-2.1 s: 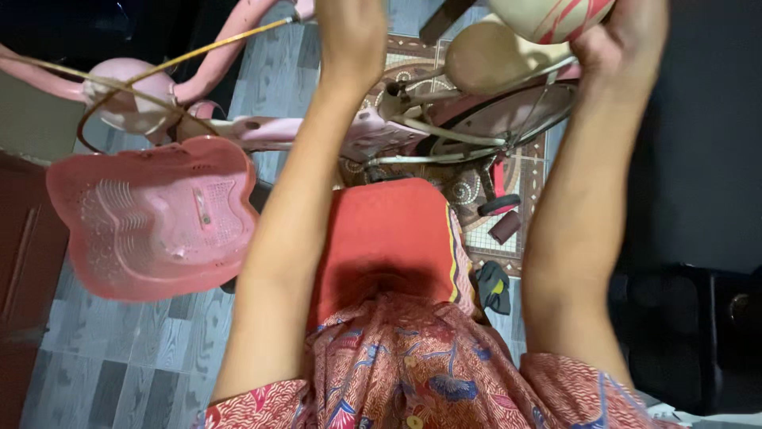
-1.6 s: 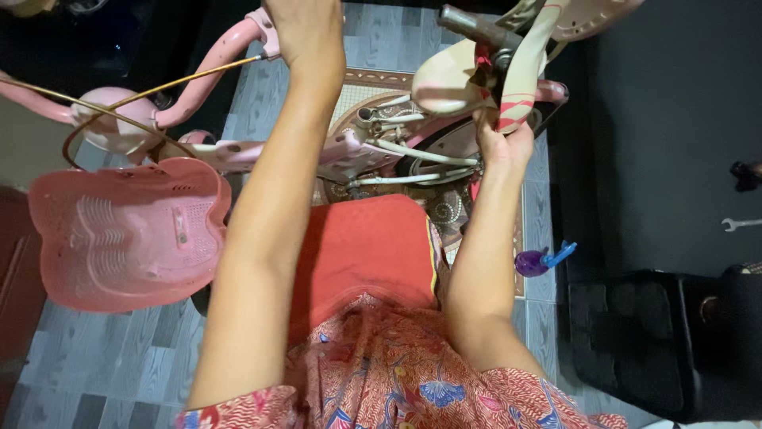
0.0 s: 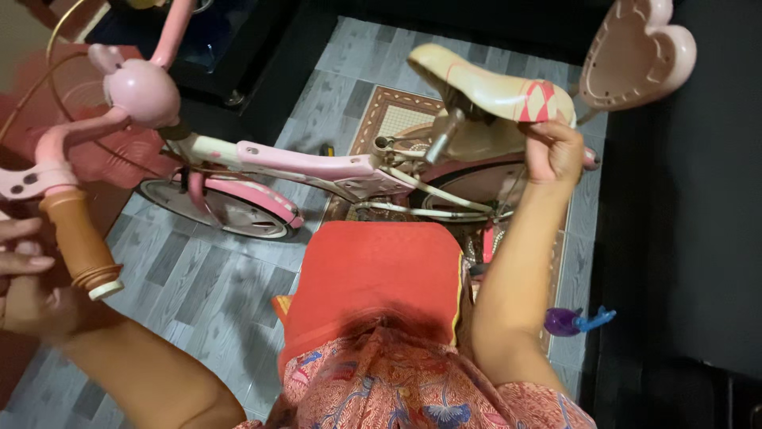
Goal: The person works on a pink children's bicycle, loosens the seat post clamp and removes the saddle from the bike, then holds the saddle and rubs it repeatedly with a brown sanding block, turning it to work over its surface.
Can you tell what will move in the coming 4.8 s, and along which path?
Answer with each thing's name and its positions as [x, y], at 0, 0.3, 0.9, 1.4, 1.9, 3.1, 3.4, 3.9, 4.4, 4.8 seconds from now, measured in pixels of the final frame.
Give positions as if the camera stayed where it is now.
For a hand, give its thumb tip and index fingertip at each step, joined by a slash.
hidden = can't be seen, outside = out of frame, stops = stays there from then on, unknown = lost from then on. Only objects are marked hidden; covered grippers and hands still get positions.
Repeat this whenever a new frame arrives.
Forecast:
cream and pink bicycle saddle with post: [494, 93] [465, 99] [464, 85] [484, 104] [444, 89] [442, 78] [467, 77] [481, 75] [483, 78] [489, 88]
brown sanding block: [512, 289] [512, 289] [512, 289] [512, 289] [512, 289] [565, 178] [512, 109] [511, 146] [527, 136] [519, 134]
left hand: [5, 247]/outside [30, 227]/[13, 238] [346, 167]/[330, 146] [454, 148]/[456, 156] [419, 123]/[427, 133] [450, 125]/[430, 111] [466, 118]/[443, 106] [477, 121]/[447, 103] [475, 129]/[452, 116] [488, 131]/[461, 112]
right hand: [539, 127]/[540, 83] [515, 95]/[525, 60] [517, 55]/[513, 47] [529, 98]/[561, 63] [592, 341]/[596, 333] [534, 180]/[585, 132] [500, 115]/[518, 73] [501, 149]/[520, 118] [516, 146]/[532, 113] [509, 143]/[529, 112]

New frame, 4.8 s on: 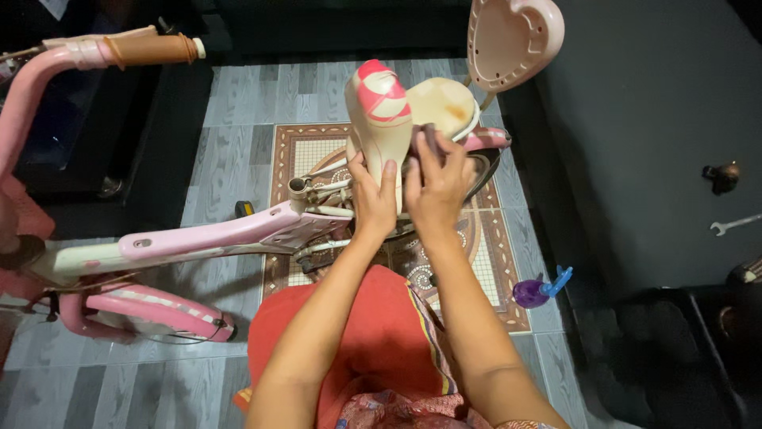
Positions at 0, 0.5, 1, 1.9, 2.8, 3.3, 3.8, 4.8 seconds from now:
cream and pink bicycle saddle with post: [380, 119] [375, 118] [356, 127] [250, 118] [218, 126] [192, 140] [182, 136] [193, 144]
brown sanding block: [427, 143] [452, 144] [438, 138] [346, 95] [323, 117] [289, 131] [323, 99] [290, 136]
left hand: [393, 159]/[363, 147] [387, 165]/[367, 155] [389, 164]/[379, 149] [293, 136]/[278, 122] [275, 142]/[207, 120] [244, 141]/[196, 125] [240, 140]/[204, 129] [223, 138]/[184, 130]
right hand: [416, 166]/[422, 134] [437, 160]/[443, 131] [425, 151]/[443, 122] [333, 117]/[336, 72] [304, 131]/[297, 101] [273, 151]/[258, 122] [285, 120]/[291, 71] [269, 148]/[250, 122]

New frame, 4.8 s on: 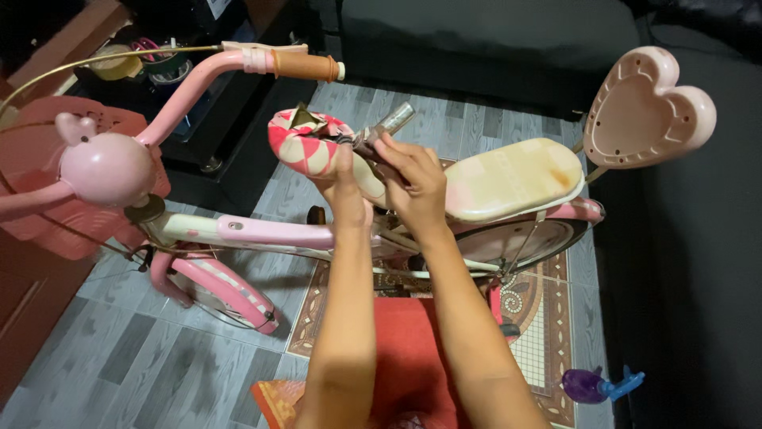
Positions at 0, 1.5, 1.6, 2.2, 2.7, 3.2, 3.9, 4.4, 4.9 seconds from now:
cream and pink bicycle saddle with post: [319, 148] [323, 145] [322, 143] [330, 135] [318, 144] [324, 142] [330, 139] [319, 136] [327, 134]
brown sanding block: [383, 157] [381, 160] [384, 152] [414, 141] [378, 160] [382, 157] [398, 151] [418, 139] [414, 135]
left hand: [349, 150]/[312, 134] [351, 149]/[301, 134] [354, 148]/[299, 130] [368, 150]/[292, 128] [347, 146]/[305, 131] [348, 145]/[323, 127] [347, 164]/[338, 141] [352, 177]/[328, 148] [354, 182]/[325, 145]
right hand: [386, 167]/[383, 142] [379, 170]/[384, 143] [385, 164]/[391, 138] [407, 151]/[418, 123] [384, 165]/[387, 140] [385, 168]/[388, 142] [396, 165]/[403, 132] [410, 151]/[430, 118] [411, 147]/[420, 119]

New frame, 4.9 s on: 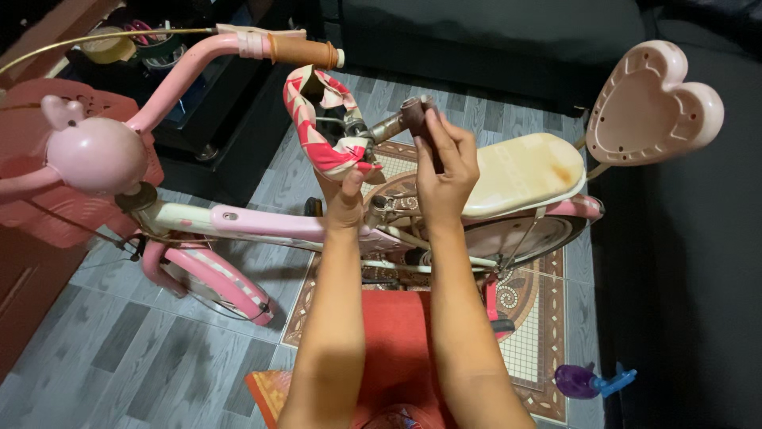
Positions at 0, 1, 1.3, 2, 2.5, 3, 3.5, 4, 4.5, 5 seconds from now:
brown sanding block: [420, 127] [396, 135] [415, 132] [406, 135] [421, 134] [387, 138] [393, 141] [415, 134] [425, 133] [392, 146]
left hand: [356, 175]/[327, 136] [343, 176]/[328, 137] [351, 169]/[348, 152] [352, 172]/[337, 145] [341, 170]/[327, 128] [347, 165]/[335, 134] [351, 164]/[333, 131] [367, 174]/[324, 130] [343, 165]/[340, 138] [328, 160]/[316, 127]
right hand: [417, 140]/[427, 112] [396, 150]/[413, 114] [409, 144]/[427, 115] [401, 145]/[418, 117] [410, 143]/[427, 118] [392, 151]/[406, 126] [394, 153]/[408, 124] [408, 143]/[423, 116] [414, 140]/[428, 116] [392, 154]/[401, 131]

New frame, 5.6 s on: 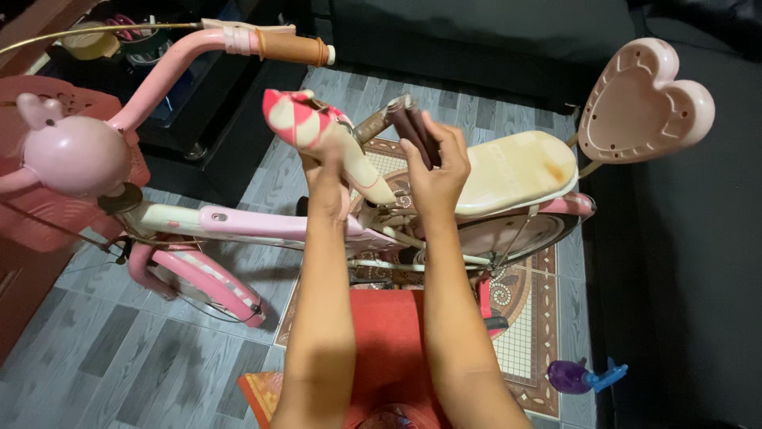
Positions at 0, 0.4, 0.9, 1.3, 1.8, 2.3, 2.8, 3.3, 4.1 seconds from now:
cream and pink bicycle saddle with post: [321, 137] [311, 133] [315, 129] [320, 124] [328, 121] [322, 123] [328, 120] [316, 128] [317, 140]
brown sanding block: [412, 132] [400, 135] [406, 133] [399, 134] [392, 137] [386, 136] [412, 131] [407, 131] [408, 142]
left hand: [336, 146]/[310, 121] [339, 136]/[292, 116] [347, 136]/[288, 114] [360, 148]/[279, 116] [376, 151]/[277, 113] [366, 148]/[281, 118] [371, 147]/[280, 111] [344, 141]/[296, 118] [313, 132]/[342, 127]
right hand: [402, 142]/[422, 115] [388, 144]/[403, 120] [397, 140]/[415, 111] [391, 143]/[411, 114] [387, 148]/[405, 117] [385, 148]/[400, 118] [403, 140]/[419, 111] [397, 142]/[413, 113] [409, 152]/[417, 118]

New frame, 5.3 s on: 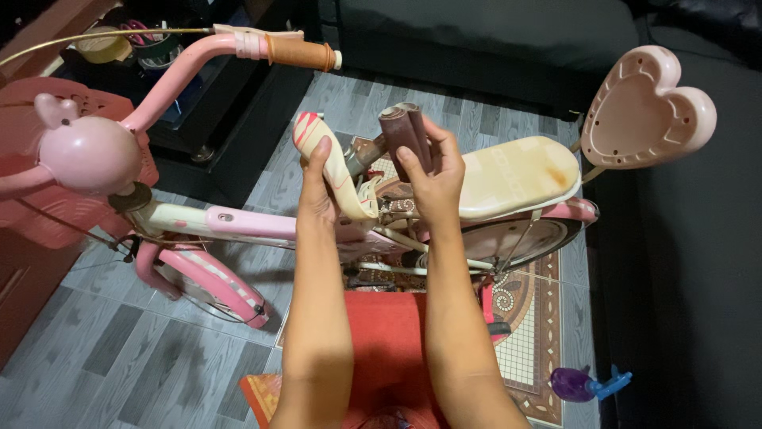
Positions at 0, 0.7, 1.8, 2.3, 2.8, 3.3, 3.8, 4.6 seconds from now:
brown sanding block: [406, 138] [366, 158] [375, 155] [407, 135] [385, 148] [373, 157] [394, 140] [401, 138]
left hand: [324, 141]/[323, 130] [305, 139]/[300, 137] [317, 139]/[277, 125] [329, 141]/[280, 124] [312, 136]/[286, 131] [312, 136]/[292, 125] [324, 139]/[283, 123] [335, 144]/[278, 123]
right hand: [402, 149]/[418, 119] [368, 170]/[369, 138] [376, 168]/[383, 136] [394, 151]/[408, 124] [380, 160]/[390, 132] [375, 169]/[382, 139] [385, 157]/[399, 128] [394, 153]/[409, 123]

